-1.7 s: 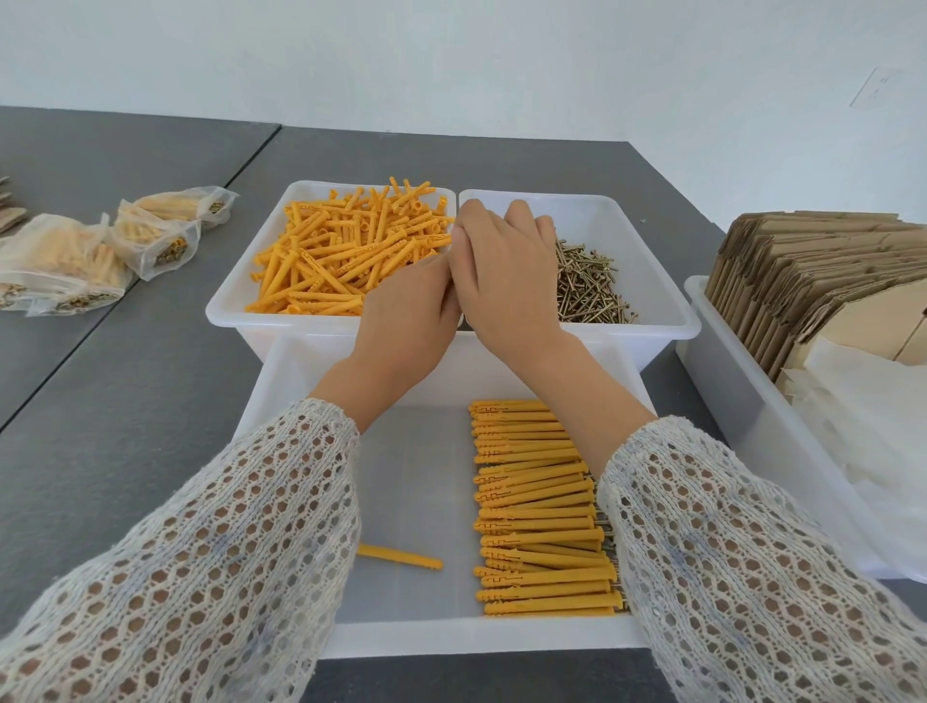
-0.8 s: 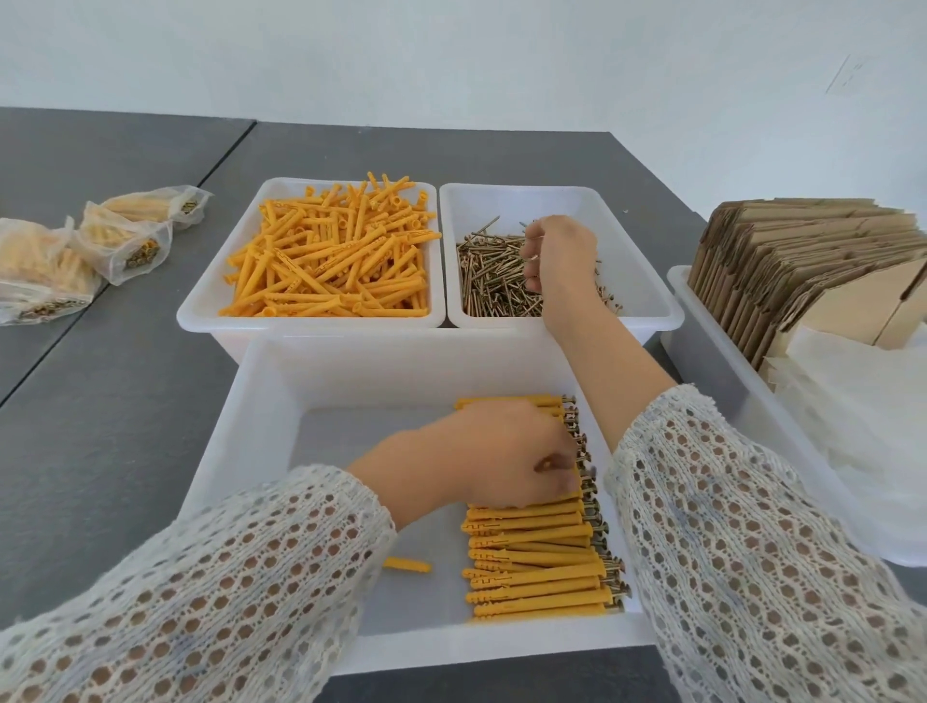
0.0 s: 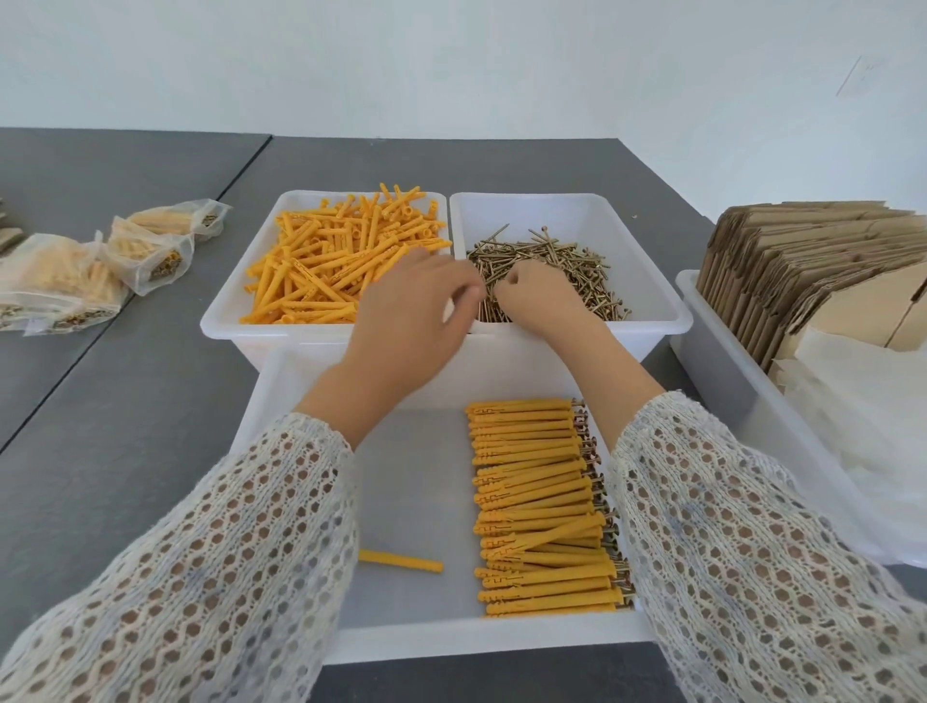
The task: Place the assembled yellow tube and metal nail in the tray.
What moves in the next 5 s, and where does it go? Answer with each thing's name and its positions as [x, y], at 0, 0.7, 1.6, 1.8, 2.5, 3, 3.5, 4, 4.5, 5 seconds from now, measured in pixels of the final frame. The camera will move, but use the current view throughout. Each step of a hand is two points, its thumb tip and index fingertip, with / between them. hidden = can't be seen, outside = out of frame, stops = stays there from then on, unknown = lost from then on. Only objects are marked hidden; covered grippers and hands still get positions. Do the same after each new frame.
yellow plastic tube: hidden hidden hidden [423, 272] [428, 275] [426, 275] [421, 270] [475, 270] [556, 414] [562, 423]
metal nail: hidden hidden [511, 248] [524, 237] [470, 252] [466, 254] [435, 264] [487, 268] hidden hidden
left hand: [469, 283]/[475, 297] [421, 297]/[429, 303] [415, 272]/[399, 302] [425, 267]/[421, 280] [418, 276]/[419, 291] [417, 276]/[413, 298] [412, 270]/[409, 294] [467, 269]/[455, 282] [563, 405]/[539, 405] [561, 428]/[544, 422]
right hand: [506, 287]/[514, 299] [510, 293]/[522, 315] [535, 238]/[521, 224] [554, 239]/[549, 215] [516, 244]/[515, 222] [497, 243]/[490, 225] [444, 247]/[428, 241] [522, 201]/[502, 214] [533, 257]/[521, 271] [518, 268]/[518, 283]

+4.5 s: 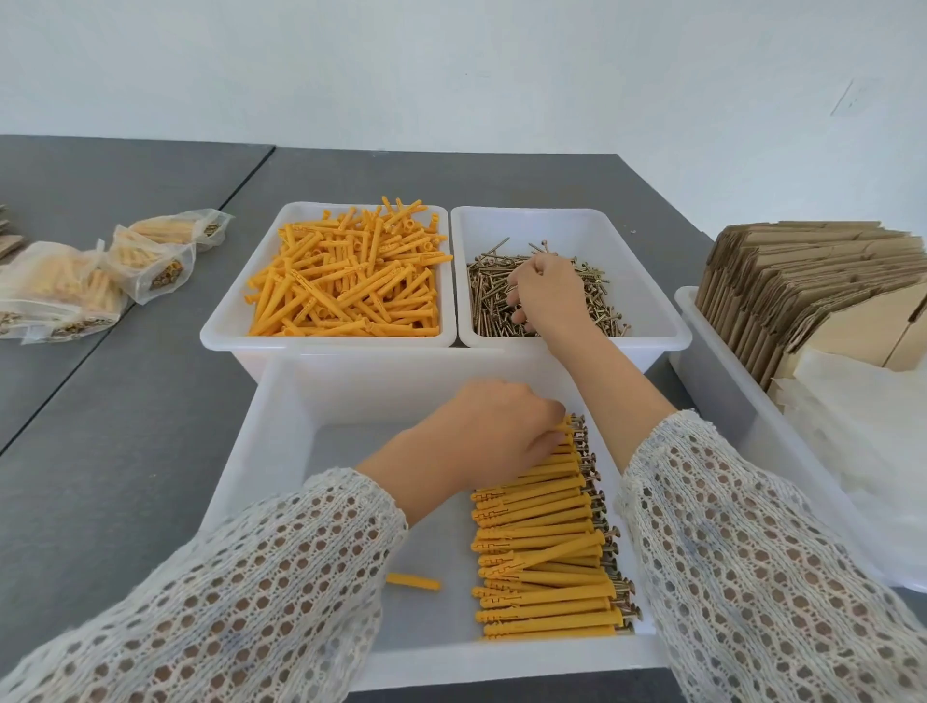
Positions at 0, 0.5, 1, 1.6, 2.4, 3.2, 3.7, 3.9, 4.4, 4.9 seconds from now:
yellow plastic tube: [556, 431] [561, 439] [511, 462] stops
left hand: [563, 421]/[538, 421] [561, 444]/[543, 437] [525, 340]/[518, 357] [398, 305]/[391, 310] [423, 300]/[419, 318] [456, 285]/[421, 324] [452, 284]/[423, 323] [453, 283]/[424, 324] [450, 284]/[423, 329] [430, 277]/[419, 319]
right hand: [534, 272]/[521, 285] [518, 282]/[519, 298] [502, 336]/[510, 341] [494, 316]/[509, 332] [499, 295]/[515, 322] [530, 308]/[516, 306] [531, 311]/[525, 309] [526, 309]/[515, 318] [511, 302]/[501, 309] [511, 294]/[508, 311]

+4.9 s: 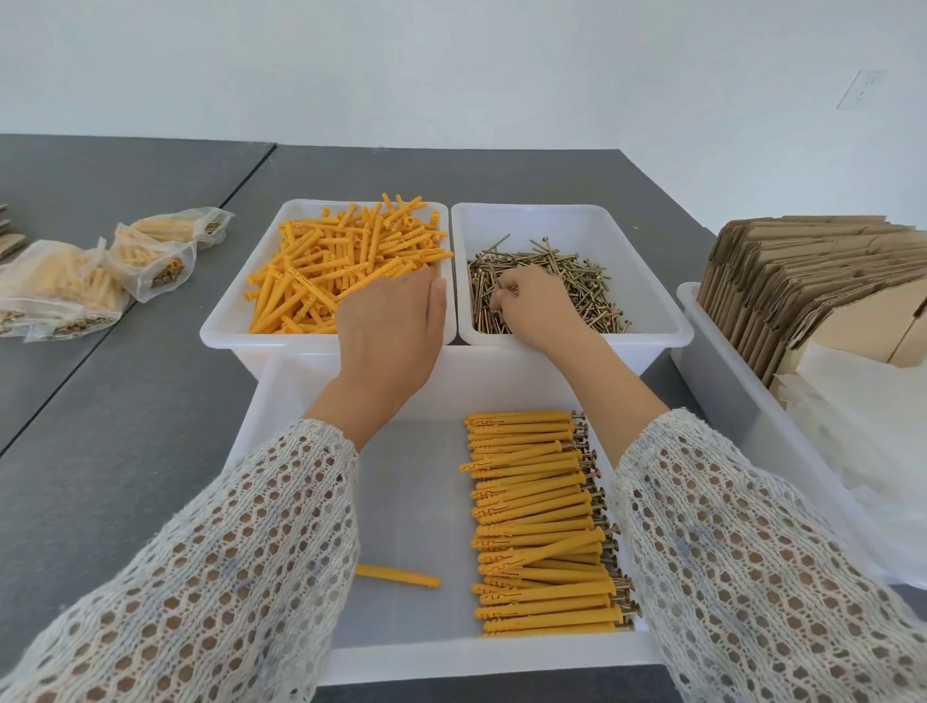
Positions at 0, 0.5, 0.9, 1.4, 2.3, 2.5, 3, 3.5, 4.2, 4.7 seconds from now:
yellow plastic tube: hidden hidden [409, 299] [426, 294] [442, 292] [466, 313] [537, 375] [555, 430] [505, 445] [505, 445]
metal nail: hidden [487, 279] [474, 283] [450, 293] [458, 290] [484, 312] [563, 376] hidden hidden hidden
left hand: [429, 273]/[419, 316] [408, 278]/[403, 279] [416, 286]/[407, 290] [407, 272]/[402, 280] [445, 291]/[435, 298] [466, 306]/[455, 307] [560, 378]/[545, 372] [566, 440]/[562, 424] [549, 380]/[546, 388] [410, 297]/[398, 301]
right hand: [511, 291]/[508, 308] [500, 284]/[481, 280] [486, 281]/[471, 283] [458, 282]/[442, 291] [463, 268]/[448, 292] [460, 248]/[447, 298] [530, 229]/[483, 266] [514, 247]/[482, 271] [495, 280]/[478, 290] [487, 296]/[494, 310]

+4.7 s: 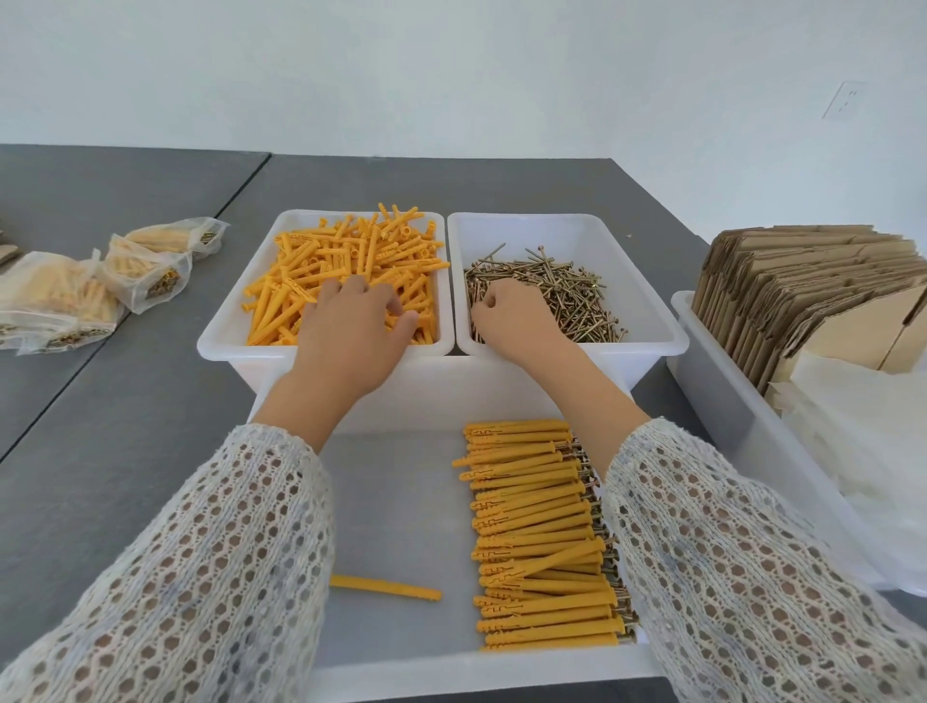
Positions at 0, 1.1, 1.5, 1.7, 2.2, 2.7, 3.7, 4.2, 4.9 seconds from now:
yellow plastic tube: hidden [438, 317] [443, 316] [447, 316] [442, 305] [443, 301] [444, 299] [489, 345] [564, 423]
metal nail: hidden hidden hidden hidden [507, 263] [538, 257] [485, 296] [519, 337] [579, 410]
left hand: [408, 307]/[396, 312] [452, 322]/[435, 328] [456, 319]/[439, 332] [458, 319]/[443, 330] [441, 305]/[436, 312] [442, 300]/[432, 318] [431, 293]/[436, 300] [434, 276]/[429, 300] [575, 424]/[535, 429]
right hand: [484, 305]/[491, 319] [481, 326]/[488, 336] [485, 310]/[495, 322] [494, 299]/[492, 312] [535, 270]/[525, 268] [549, 248]/[542, 261] [534, 264]/[530, 268] [498, 224]/[480, 230] [518, 269]/[505, 270]

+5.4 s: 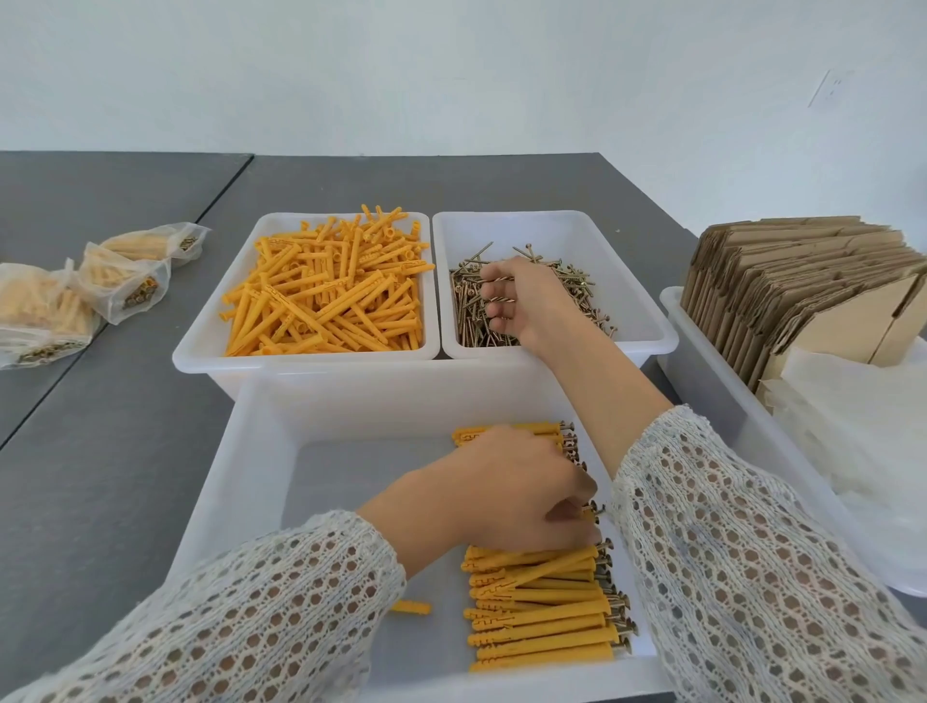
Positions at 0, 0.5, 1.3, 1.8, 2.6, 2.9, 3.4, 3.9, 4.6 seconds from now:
yellow plastic tube: [529, 454] [506, 480] stops
yellow plastic tube: hidden hidden hidden [395, 320] [435, 308] [425, 304] [422, 301] [391, 266] [453, 314]
metal nail: hidden hidden hidden hidden [504, 251] [488, 257] [490, 254] [476, 270] [507, 267]
left hand: [599, 518]/[545, 506] [471, 309]/[459, 338] [370, 311]/[368, 323] [374, 313]/[375, 321] [435, 309]/[441, 293] [412, 309]/[432, 299] [421, 297]/[431, 296] [386, 251]/[399, 271] [456, 309]/[440, 354]
right hand: [497, 278]/[482, 279] [468, 317]/[474, 326] [486, 289]/[501, 305] [518, 262]/[514, 275] [498, 254]/[484, 246] [482, 251]/[448, 274] [462, 273]/[446, 282] [432, 278]/[430, 303] [491, 240]/[477, 287]

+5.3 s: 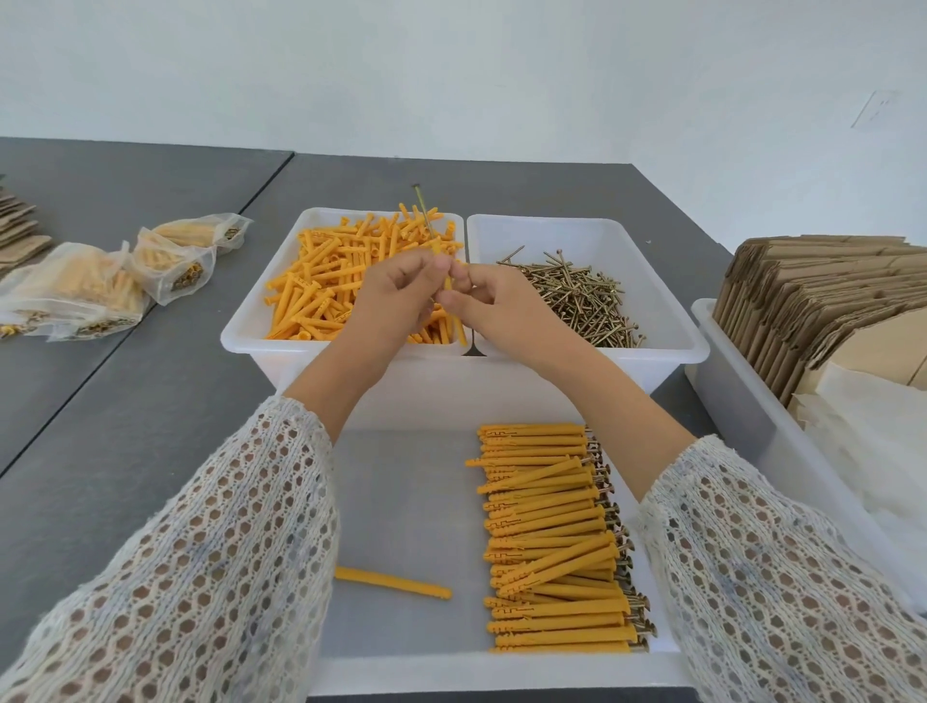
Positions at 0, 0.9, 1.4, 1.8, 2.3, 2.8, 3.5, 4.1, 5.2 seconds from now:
yellow plastic tube: [442, 272] [382, 632] [383, 643] stops
yellow plastic tube: hidden hidden hidden hidden hidden [393, 277] [420, 263] [443, 277] [457, 264]
metal nail: hidden hidden hidden hidden [571, 261] [545, 255] [517, 266] [530, 261] [493, 232]
left hand: [440, 256]/[457, 283] [408, 254]/[434, 269] [382, 322]/[382, 299] [382, 312]/[396, 325] [384, 307]/[393, 314] [395, 280]/[409, 276] [394, 243]/[404, 288] [431, 254]/[426, 302] [434, 260]/[461, 292]
right hand: [442, 295]/[458, 317] [344, 599]/[345, 573] [566, 300]/[573, 318] [575, 341]/[577, 345] [581, 288]/[575, 286] [513, 262]/[515, 265] [526, 258]/[507, 267] [532, 252]/[509, 263] [460, 269]/[444, 273]

